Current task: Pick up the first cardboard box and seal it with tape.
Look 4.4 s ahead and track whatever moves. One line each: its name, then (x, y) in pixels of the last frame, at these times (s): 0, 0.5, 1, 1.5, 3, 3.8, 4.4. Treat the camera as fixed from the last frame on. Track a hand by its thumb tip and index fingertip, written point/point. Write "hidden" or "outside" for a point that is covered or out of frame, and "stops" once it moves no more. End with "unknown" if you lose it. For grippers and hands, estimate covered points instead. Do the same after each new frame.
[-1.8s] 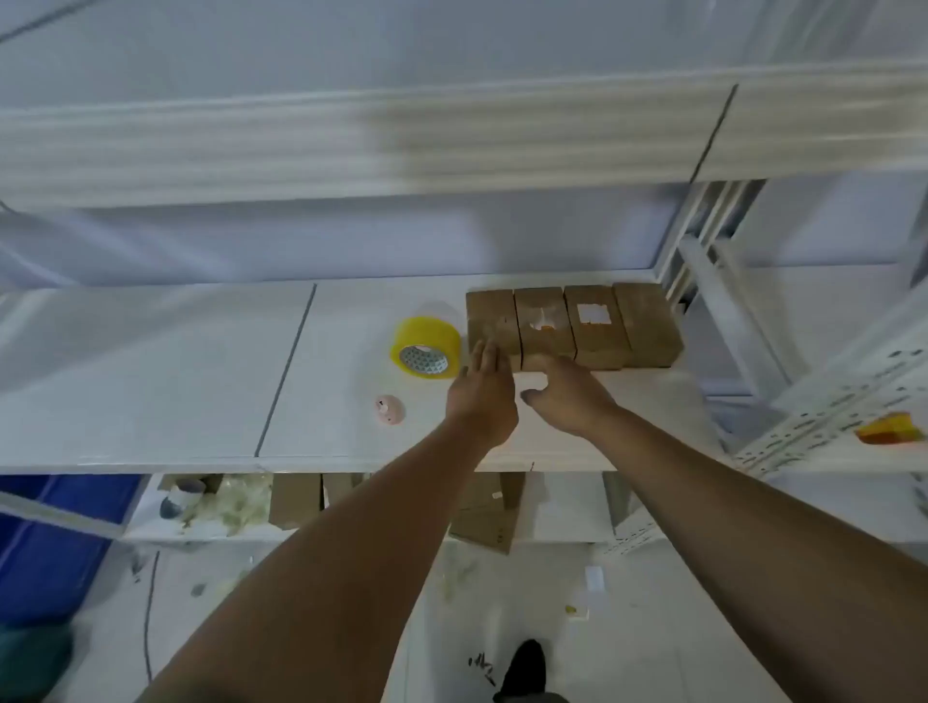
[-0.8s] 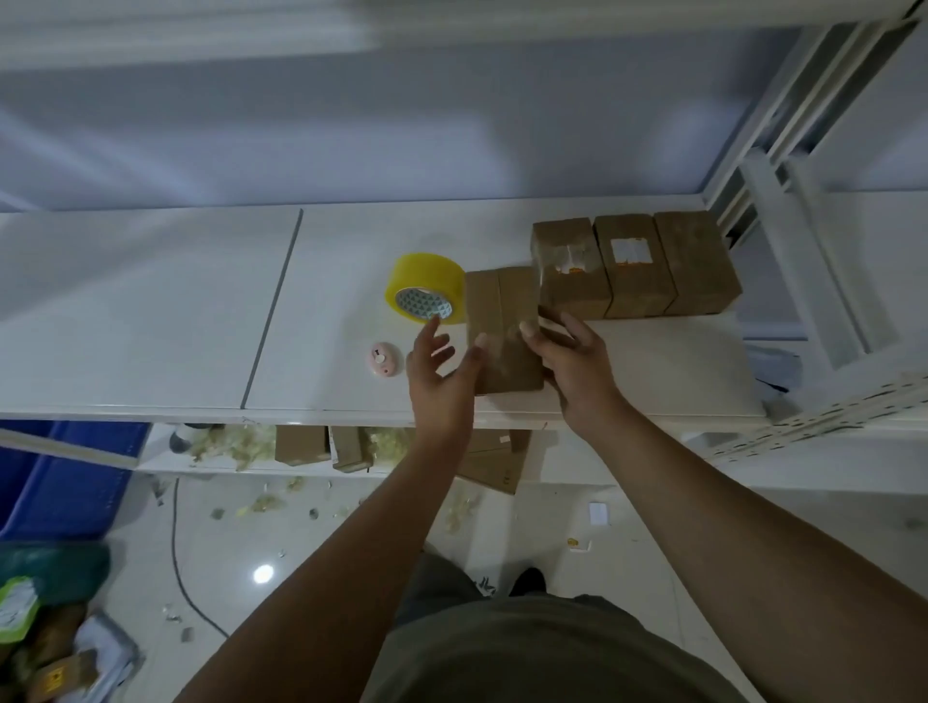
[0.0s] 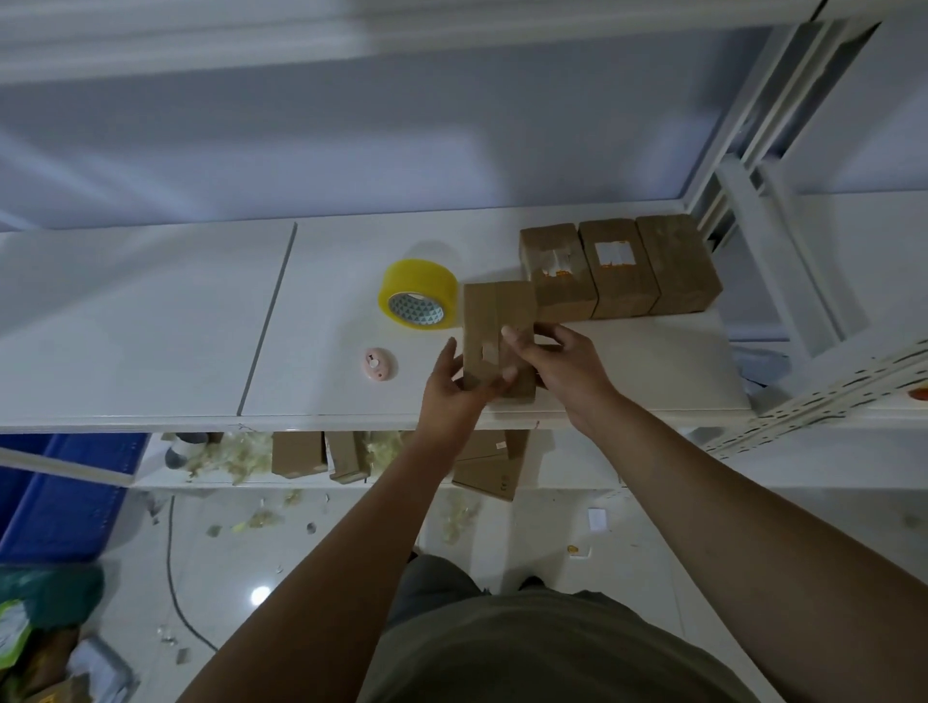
small cardboard box with shipping label: (499, 339) (488, 351) stops
yellow tape roll: (419, 294) (419, 294) (419, 294) (409, 294) (310, 243) (321, 217) (523, 234)
left hand: (510, 365)/(481, 332) (496, 372)/(477, 359) (330, 317)/(345, 302) (390, 349)/(379, 300) (392, 344)/(348, 287) (314, 300)/(312, 285) (434, 309)/(441, 310)
right hand: (504, 327)/(521, 326) (491, 346)/(501, 345) (467, 295)/(497, 261) (411, 306)/(417, 280) (317, 265)/(312, 223) (338, 245)/(332, 200) (540, 270)/(536, 215)

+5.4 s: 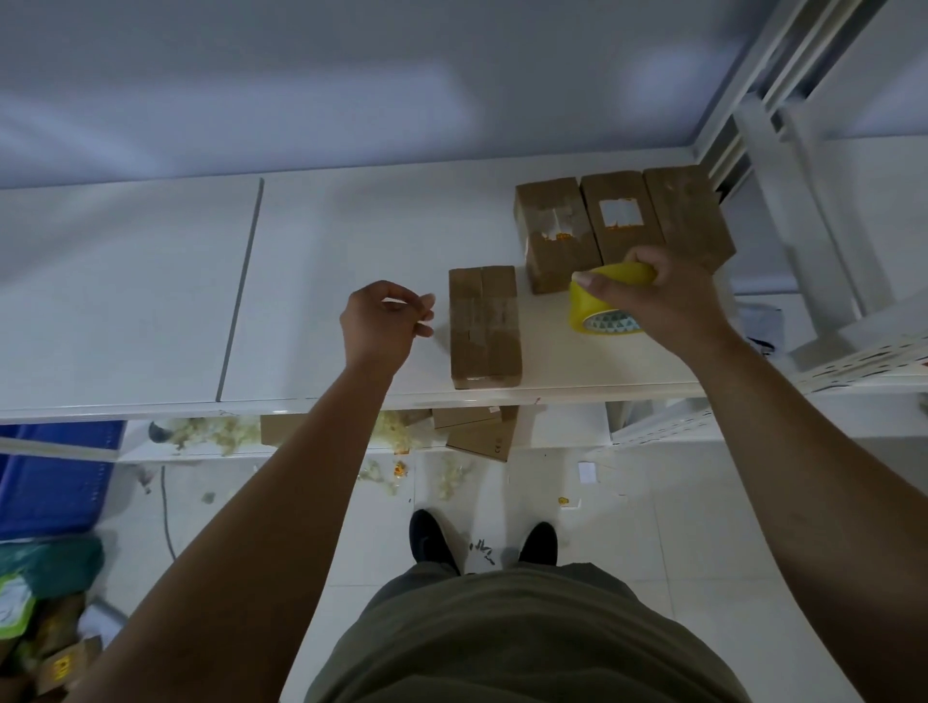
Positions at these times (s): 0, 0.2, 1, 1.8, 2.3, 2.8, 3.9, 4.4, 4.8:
small cardboard box with shipping label: (484, 326) (484, 326) (483, 323) (370, 274) (269, 320) (251, 336) (250, 329) stops
yellow tape roll: (612, 299) (585, 308) (548, 313) (472, 272) (484, 306) (443, 303) stops
small pink box cutter: (356, 319) (356, 319) (356, 319) (356, 319) (356, 319) (356, 319) (326, 245) (331, 256) (331, 306)
left hand: (430, 295)/(420, 303) (423, 315)/(430, 312) (429, 316)/(453, 332) (335, 257)/(370, 274) (246, 293)/(270, 318) (235, 313)/(253, 335) (229, 308)/(259, 331) (230, 309)/(259, 332) (227, 312)/(262, 339)
right hand: (580, 276)/(620, 288) (544, 298)/(592, 304) (508, 303)/(551, 310) (457, 234)/(491, 261) (430, 291)/(470, 286) (374, 291)/(384, 269) (325, 249)/(322, 243) (321, 249)/(339, 253) (328, 305)/(333, 308)

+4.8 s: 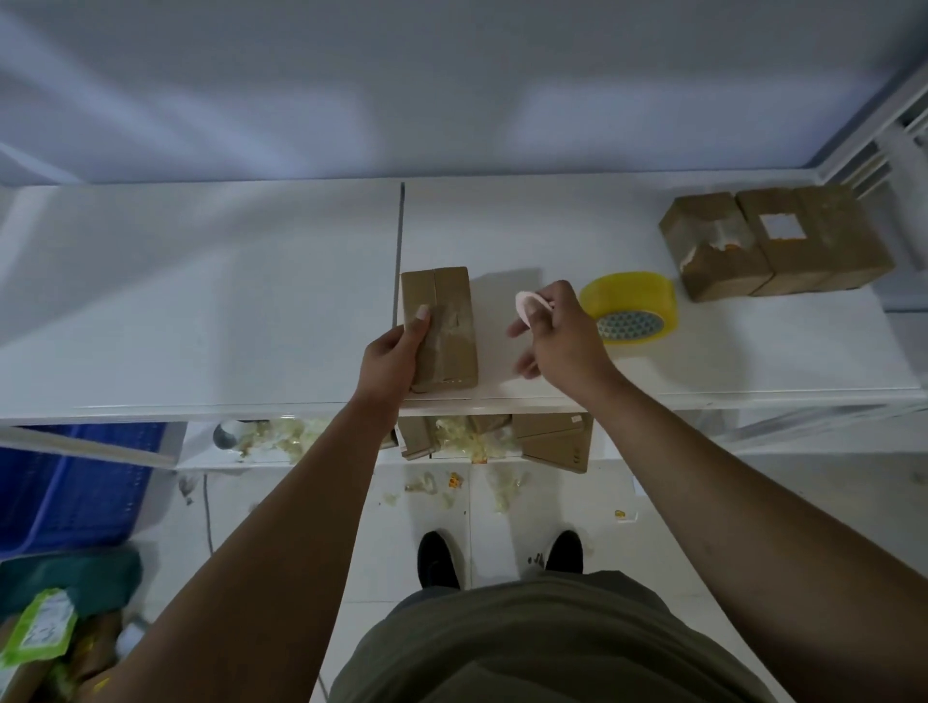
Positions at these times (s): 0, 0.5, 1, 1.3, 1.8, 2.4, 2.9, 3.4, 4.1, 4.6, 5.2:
small cardboard box with shipping label: (439, 328) (443, 330) (420, 325) (403, 324) (444, 309) (508, 317) (518, 278) (546, 264) (578, 331) (614, 322) (614, 322)
yellow tape roll: (628, 309) (628, 309) (628, 309) (628, 309) (628, 309) (628, 309) (608, 325) (595, 390) (709, 311) (778, 261) (723, 291)
small pink box cutter: (532, 307) (510, 327) (506, 361) (477, 314) hidden hidden hidden hidden (510, 302) stops
left hand: (426, 310)/(440, 339) (427, 309)/(442, 326) (404, 311)/(417, 324) (379, 308)/(388, 312) (433, 300)/(443, 312) (489, 306)/(504, 308) (500, 272)/(490, 280) (533, 255)/(515, 266) (558, 319)/(530, 311) (606, 262)/(673, 287) (535, 318)/(533, 313)
right hand: (532, 305)/(532, 309) (498, 319)/(513, 326) (494, 357)/(499, 365) (471, 317)/(468, 299) (443, 349)/(474, 285) (557, 277)/(568, 247) (576, 334)/(622, 326) (580, 433)/(624, 402) (702, 309)/(757, 313) (909, 231)/(859, 207) (686, 272)/(730, 270)

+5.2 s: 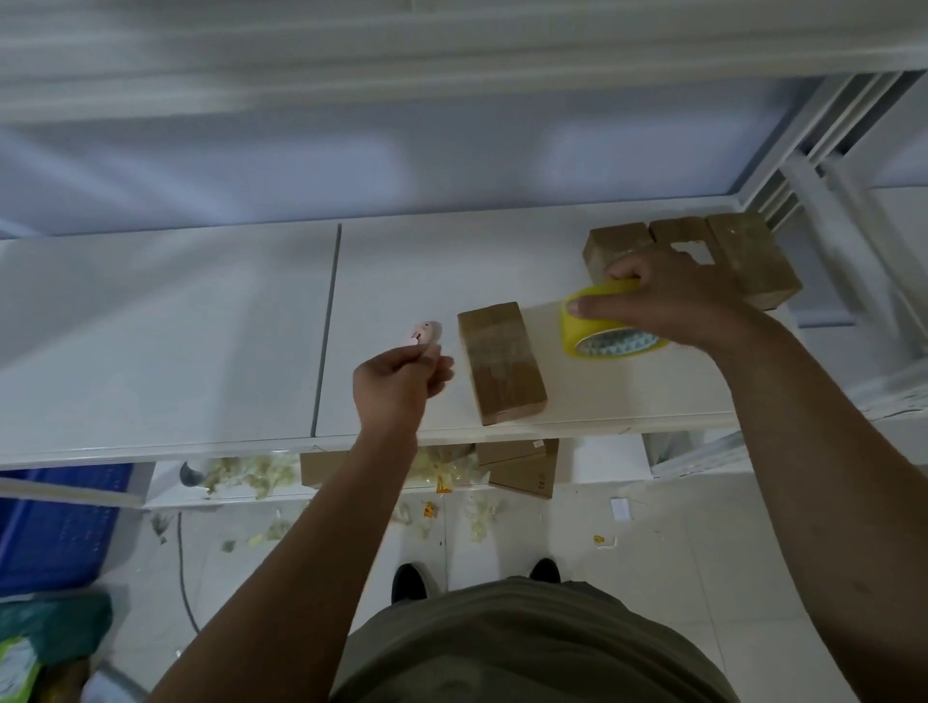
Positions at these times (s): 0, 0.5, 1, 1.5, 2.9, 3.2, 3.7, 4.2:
small cardboard box with shipping label: (502, 362) (502, 362) (484, 346) (403, 308) (346, 278) (390, 302) (414, 313) (378, 324)
yellow tape roll: (613, 320) (587, 339) (569, 344) (454, 315) (459, 354) (469, 375) (493, 385) (429, 344)
left hand: (438, 353)/(438, 347) (449, 376)/(456, 369) (432, 335)/(453, 366) (415, 354)/(393, 308) (322, 311)/(362, 303) (378, 343)/(430, 356) (439, 349)/(424, 332) (332, 304)/(351, 321)
right hand: (560, 306)/(606, 303) (543, 336)/(582, 335) (531, 317)/(573, 342) (503, 301)/(492, 322) (483, 316)/(537, 366) (473, 323)/(515, 374) (464, 334)/(527, 377) (501, 316)/(517, 360)

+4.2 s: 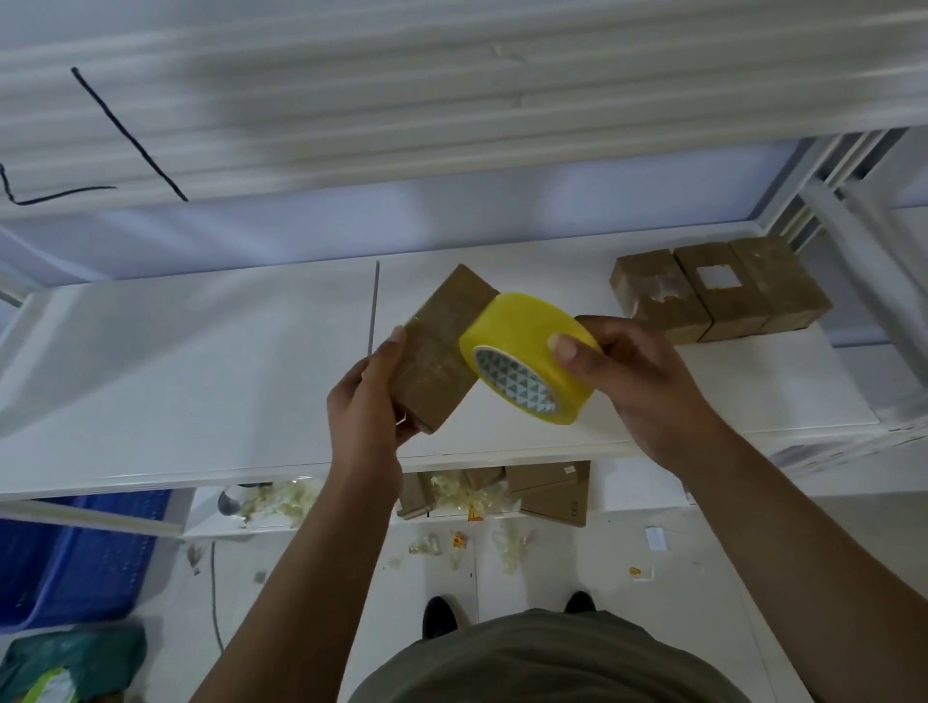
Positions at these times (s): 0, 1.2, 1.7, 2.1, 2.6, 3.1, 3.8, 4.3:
small cardboard box with shipping label: (442, 348) (453, 398) (399, 376) (408, 391) (405, 395) (402, 394) stops
yellow tape roll: (528, 357) (552, 402) (552, 352) (494, 365) stops
small pink box cutter: (459, 364) (459, 364) (459, 364) (459, 364) (454, 333) (449, 297) (463, 400) (469, 422)
left hand: (391, 333)/(406, 347) (435, 387)/(465, 398) (403, 361)/(396, 377) (403, 367)/(395, 391) (401, 367)/(393, 390) (397, 370)/(391, 396) (397, 369)/(391, 397) (395, 374)/(393, 405)
right hand: (556, 338)/(564, 379) (517, 374)/(563, 401) (522, 334)/(571, 344) (469, 370)/(488, 344) (452, 368)/(452, 356) (446, 299)/(450, 299) (457, 406)/(465, 401) (465, 415)/(470, 402)

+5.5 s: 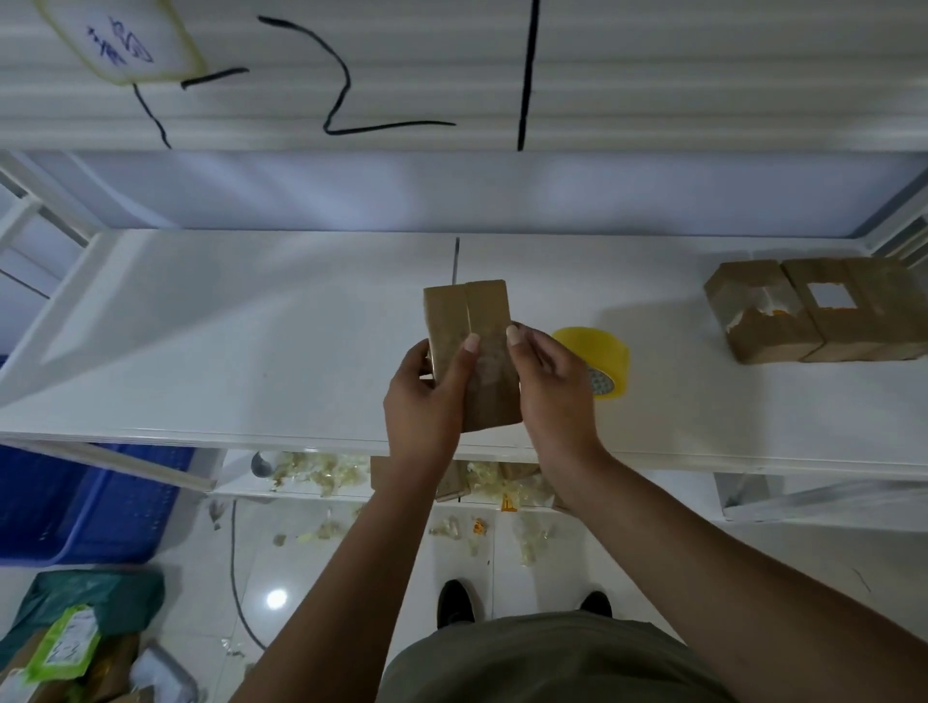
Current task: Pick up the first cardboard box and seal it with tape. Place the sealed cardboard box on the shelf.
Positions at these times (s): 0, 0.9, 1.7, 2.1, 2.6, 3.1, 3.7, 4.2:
small cardboard box with shipping label: (473, 355) (496, 370) (466, 377) (389, 440) (194, 453) outside outside (12, 302)
left hand: (466, 335)/(460, 338) (491, 347)/(461, 329) (409, 370)/(454, 369) (345, 444)/(361, 420) (191, 469)/(170, 425) outside outside (8, 314)/(35, 316)
right hand: (513, 332)/(500, 323) (518, 348)/(525, 326) (474, 426)/(529, 348) (430, 405)/(464, 344) (259, 448)/(268, 434) (17, 453)/(79, 420) (24, 340)/(71, 351) (51, 304)/(66, 317)

